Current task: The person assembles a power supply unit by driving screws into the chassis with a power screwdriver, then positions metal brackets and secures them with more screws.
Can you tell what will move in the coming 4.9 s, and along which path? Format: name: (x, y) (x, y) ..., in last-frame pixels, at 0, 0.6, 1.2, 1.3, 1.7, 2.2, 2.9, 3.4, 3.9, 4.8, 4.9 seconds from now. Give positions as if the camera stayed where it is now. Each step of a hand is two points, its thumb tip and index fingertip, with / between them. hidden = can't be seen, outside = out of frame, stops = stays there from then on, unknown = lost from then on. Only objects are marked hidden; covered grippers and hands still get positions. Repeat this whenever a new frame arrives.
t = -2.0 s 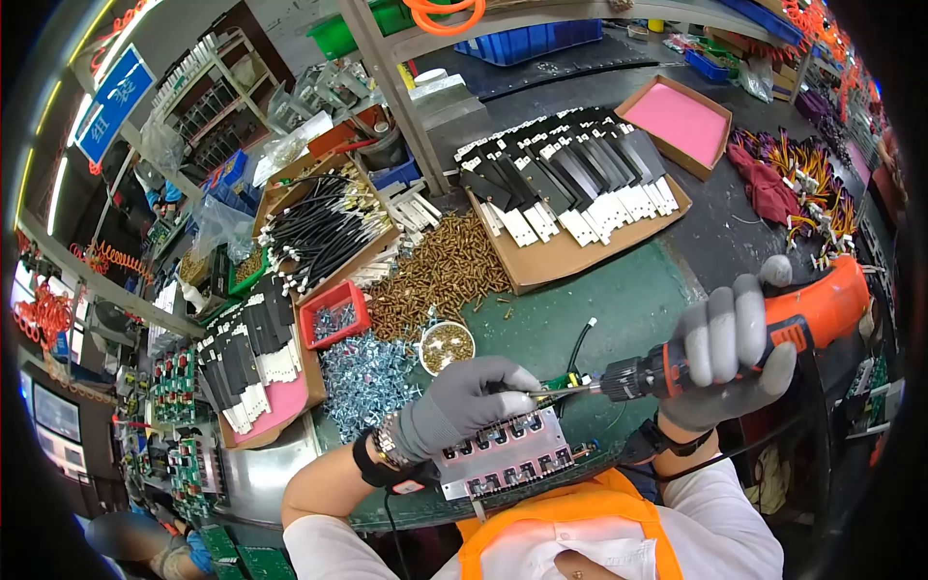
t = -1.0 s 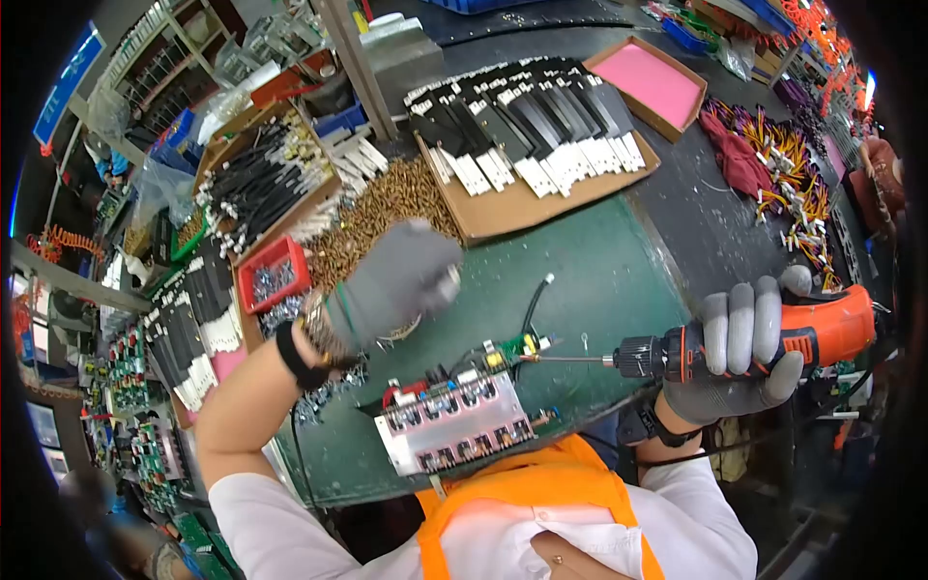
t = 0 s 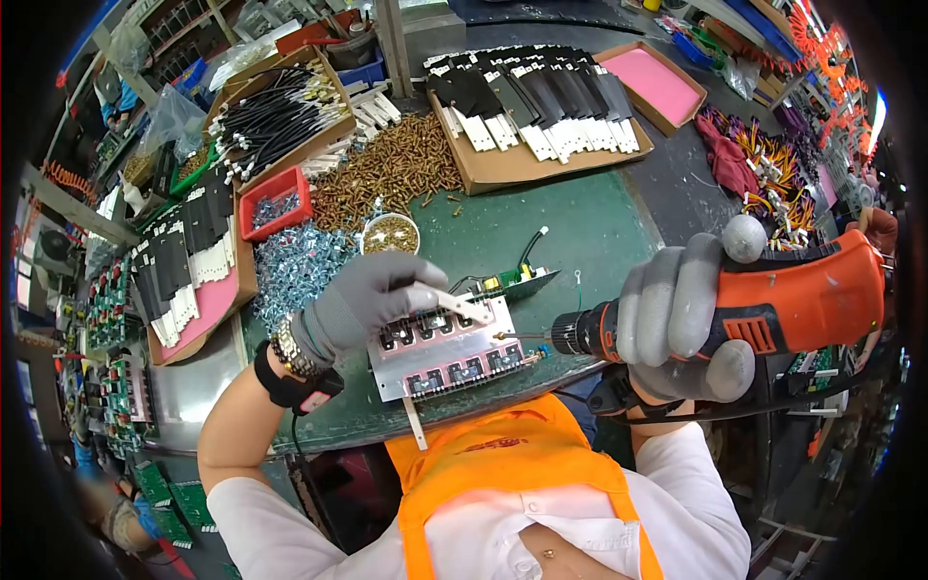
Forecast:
orange power screwdriver: (728, 310) (719, 297) (708, 305) (698, 294) (669, 290) (720, 268) (724, 298) (729, 280) (680, 226) (696, 288) (689, 288)
short white metal bracket: (461, 306) (496, 307) (495, 308) (494, 309) (491, 306) (489, 300) (489, 300) (489, 300) (498, 296) stops
brass screw: hidden hidden hidden hidden hidden hidden (510, 286) (506, 310) (504, 300) stops
left hand: (433, 298)/(439, 287) (496, 269)/(496, 274) (499, 270)/(502, 271) (498, 270)/(502, 271) (501, 270)/(504, 272) (447, 210)/(455, 207) (474, 290)/(484, 287) (484, 327)/(490, 312) (476, 303)/(486, 247) stops
right hand: (745, 367)/(740, 193) (716, 341)/(708, 175) (642, 377)/(634, 210) (622, 378)/(610, 214) (601, 386)/(592, 220) (697, 318)/(693, 164) (795, 360)/(811, 184) (805, 321)/(791, 158) (687, 245)/(651, 120) (643, 340)/(628, 172) (630, 341)/(617, 181)

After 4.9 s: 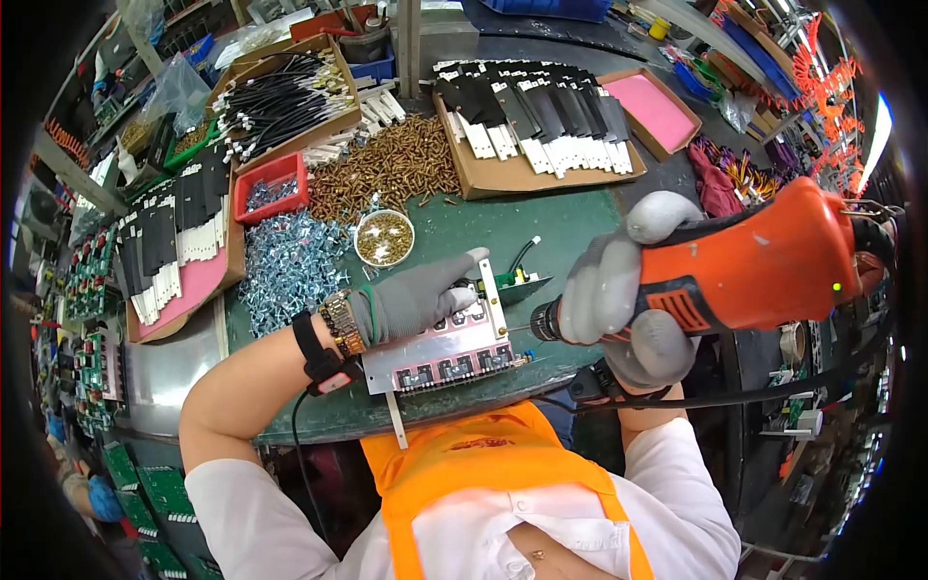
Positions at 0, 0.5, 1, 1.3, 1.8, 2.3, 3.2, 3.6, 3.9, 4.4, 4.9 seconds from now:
orange power screwdriver: (696, 283) (650, 308) (622, 302) (607, 315) (611, 336) (482, 443) (271, 259) (222, 268) (208, 444) (204, 417) (204, 433)
black-sleeved metal strip with white ends: hidden hidden hidden hidden (196, 318) (348, 358) (357, 363) (356, 366) (359, 365) (358, 366) (355, 371)
left hand: (473, 298)/(482, 255) (362, 235)/(362, 204) (175, 276)/(173, 278) (174, 267)/(170, 270) (223, 356)/(229, 321) (363, 422)/(380, 407) (376, 412)/(393, 402) (375, 412)/(392, 403) (380, 413)/(392, 403) stops
right hand: (645, 327)/(636, 189) (604, 350)/(607, 248) (580, 350)/(595, 217) (574, 332)/(594, 238) (594, 349)/(594, 199) (544, 480)/(494, 130) (279, 290)/(251, 210) (263, 300)/(229, 216) (269, 426)/(237, 263) (269, 420)/(247, 259) (272, 450)/(226, 373)

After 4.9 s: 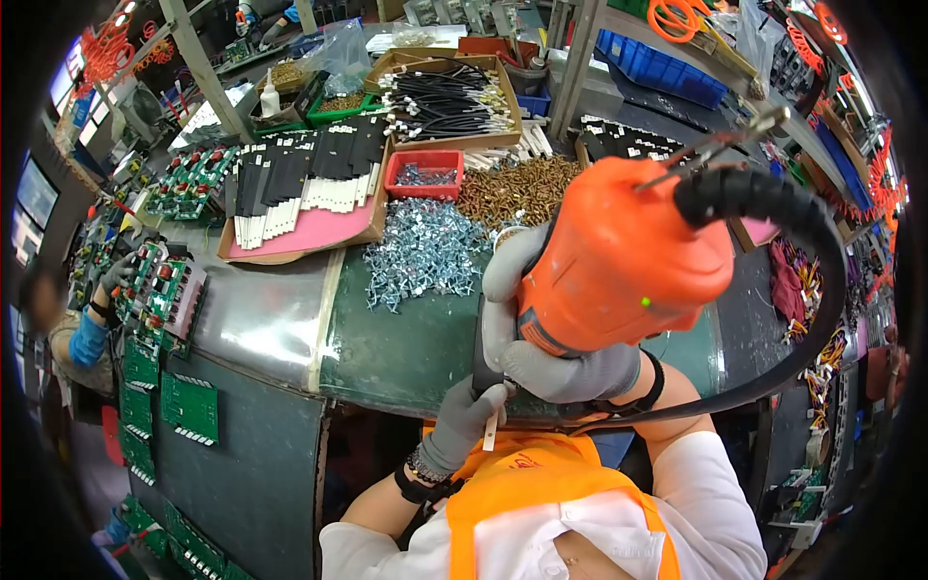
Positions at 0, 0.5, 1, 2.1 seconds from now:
orange power screwdriver: (594, 268) (665, 209) (622, 195) (736, 330)
power supply board with aluminium heatsink: (551, 349) (551, 349) (551, 349) (615, 338)
black-sleeved metal strip with white ends: (483, 348) (491, 345) (490, 344) (567, 362)
left hand: (499, 390)/(508, 390) (500, 391)/(509, 393) (502, 391)/(508, 393) (578, 378)/(583, 353)
right hand: (499, 353)/(496, 272) (580, 252)/(574, 163) (534, 253)/(535, 183) (658, 407)/(664, 379)

